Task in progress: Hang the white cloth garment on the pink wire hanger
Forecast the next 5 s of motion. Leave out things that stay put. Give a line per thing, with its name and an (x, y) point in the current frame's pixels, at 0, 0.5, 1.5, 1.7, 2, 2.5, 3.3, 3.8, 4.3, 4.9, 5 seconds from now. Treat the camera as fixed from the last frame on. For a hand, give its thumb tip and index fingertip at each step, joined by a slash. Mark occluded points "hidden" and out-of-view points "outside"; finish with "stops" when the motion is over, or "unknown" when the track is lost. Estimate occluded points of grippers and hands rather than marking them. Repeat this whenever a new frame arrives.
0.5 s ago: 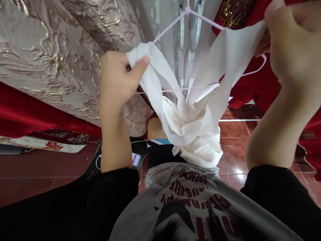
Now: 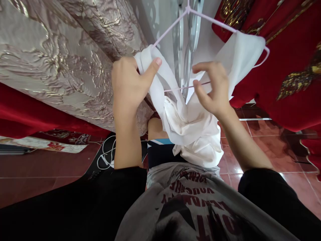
white cloth garment: (193, 124) (191, 126) (190, 127) (191, 127) (191, 126) (196, 124) (194, 123) (198, 125) (191, 128) (184, 127) (185, 127)
pink wire hanger: (191, 86) (190, 95) (190, 95) (189, 96) (189, 96) (180, 98) (183, 98) (190, 95) (196, 96) stops
left hand: (159, 59)/(143, 79) (168, 102)/(154, 97) (146, 92)/(146, 97) (132, 80)/(134, 72) (115, 96)/(122, 90) (157, 95)/(162, 96) (155, 94)/(161, 97) (161, 93)/(164, 97) (157, 104)/(160, 102) (142, 54)/(150, 77) (147, 55)/(155, 80)
right hand: (197, 83)/(194, 74) (187, 97)/(188, 98) (187, 95)/(190, 98) (187, 95)/(191, 99) (186, 97)/(189, 99) (224, 91)/(242, 78) (244, 53)/(241, 69) (279, 80)/(256, 81) (199, 92)/(211, 106) (200, 96)/(205, 107) (202, 95)/(204, 106)

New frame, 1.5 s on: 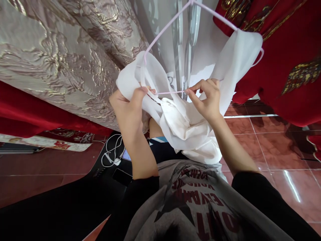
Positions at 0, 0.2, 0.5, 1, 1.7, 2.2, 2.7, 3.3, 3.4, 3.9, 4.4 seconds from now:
white cloth garment: (191, 123) (191, 123) (191, 123) (196, 120) (195, 119) (198, 122) (191, 124) (184, 123) (185, 123) (196, 124) (197, 121)
pink wire hanger: (190, 91) (189, 92) (189, 92) (179, 94) (182, 93) (189, 91) (196, 91) (195, 93) (196, 93) (198, 88) (195, 87)
left hand: (144, 89)/(145, 93) (129, 76)/(131, 68) (114, 93)/(121, 88) (155, 91)/(161, 93) (153, 90)/(161, 94) (159, 89)/(163, 93) (156, 101)/(159, 99) (138, 48)/(148, 73) (143, 48)/(153, 75) (143, 64)/(124, 81) (147, 63)/(126, 82)
right hand: (186, 90)/(190, 94) (186, 91)/(191, 95) (185, 93)/(189, 95) (225, 85)/(244, 71) (246, 44)/(243, 60) (284, 72)/(259, 74) (199, 88)/(212, 102) (200, 91)/(206, 103) (202, 91)/(204, 102) (287, 64)/(278, 53) (243, 54)/(255, 60)

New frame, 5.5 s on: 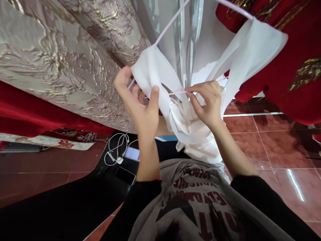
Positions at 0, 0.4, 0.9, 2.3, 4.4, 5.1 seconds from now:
white cloth garment: (190, 120) (185, 122) (187, 122) (200, 119) (202, 121) (195, 121)
pink wire hanger: (196, 90) (195, 91) (194, 92) (189, 88) (199, 88) (200, 88)
left hand: (162, 89)/(133, 71) (171, 102)/(160, 96) (152, 84)/(151, 87) (154, 89)/(162, 90) (154, 90)/(163, 91) (156, 91)/(163, 91)
right hand: (190, 95)/(185, 92) (186, 97)/(182, 95) (188, 96)/(184, 96) (220, 66)/(232, 61) unknown

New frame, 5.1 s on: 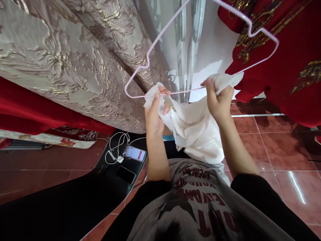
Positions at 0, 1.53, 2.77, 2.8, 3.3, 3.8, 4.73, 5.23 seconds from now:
white cloth garment: (196, 120) (200, 117) (196, 115) (196, 115) (195, 116) (194, 115) (193, 114) (196, 118)
pink wire hanger: (201, 88) (198, 85) (197, 78) (197, 78) (200, 82) (197, 81) (196, 78) (193, 77)
left hand: (158, 91)/(164, 90) (137, 61)/(121, 74) (150, 56)/(131, 79) (151, 58)/(131, 79) (133, 48)/(121, 77) (132, 53)/(121, 79) (141, 61)/(128, 80) (150, 65)/(145, 77)
right hand: (208, 81)/(201, 89) (284, 43)/(292, 37) (257, 23)/(278, 33) (264, 21)/(282, 32) unknown

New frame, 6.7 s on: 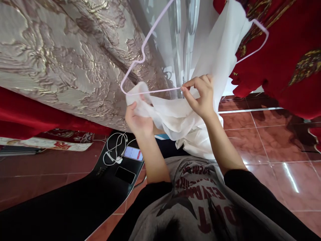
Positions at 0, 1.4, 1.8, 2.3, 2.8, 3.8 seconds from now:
white cloth garment: (192, 119) (199, 107) (204, 113) (189, 117) (178, 113) (196, 116)
pink wire hanger: (192, 86) (196, 80) (201, 77) (208, 77) (208, 79) (202, 74)
left hand: (134, 101)/(134, 93) (144, 89)/(147, 91) (147, 90)/(152, 92) (155, 92)/(157, 94) (118, 70)/(131, 79) (145, 55)/(130, 73)
right hand: (184, 88)/(185, 90) (223, 61)/(221, 70) outside/(299, 16) (193, 82)/(195, 89) (194, 84)/(196, 89) (279, 51)/(274, 46)

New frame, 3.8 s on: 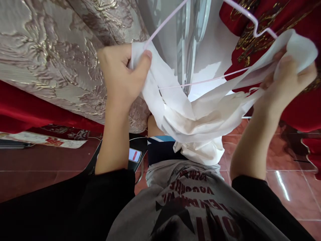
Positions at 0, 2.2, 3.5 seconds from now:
pink wire hanger: (206, 81) (202, 84) (204, 88)
left hand: (150, 58)/(133, 75) (153, 51)/(129, 74) (170, 96)/(143, 79)
right hand: (279, 65)/(274, 60) (266, 19)/(274, 46) (190, 89)/(189, 93)

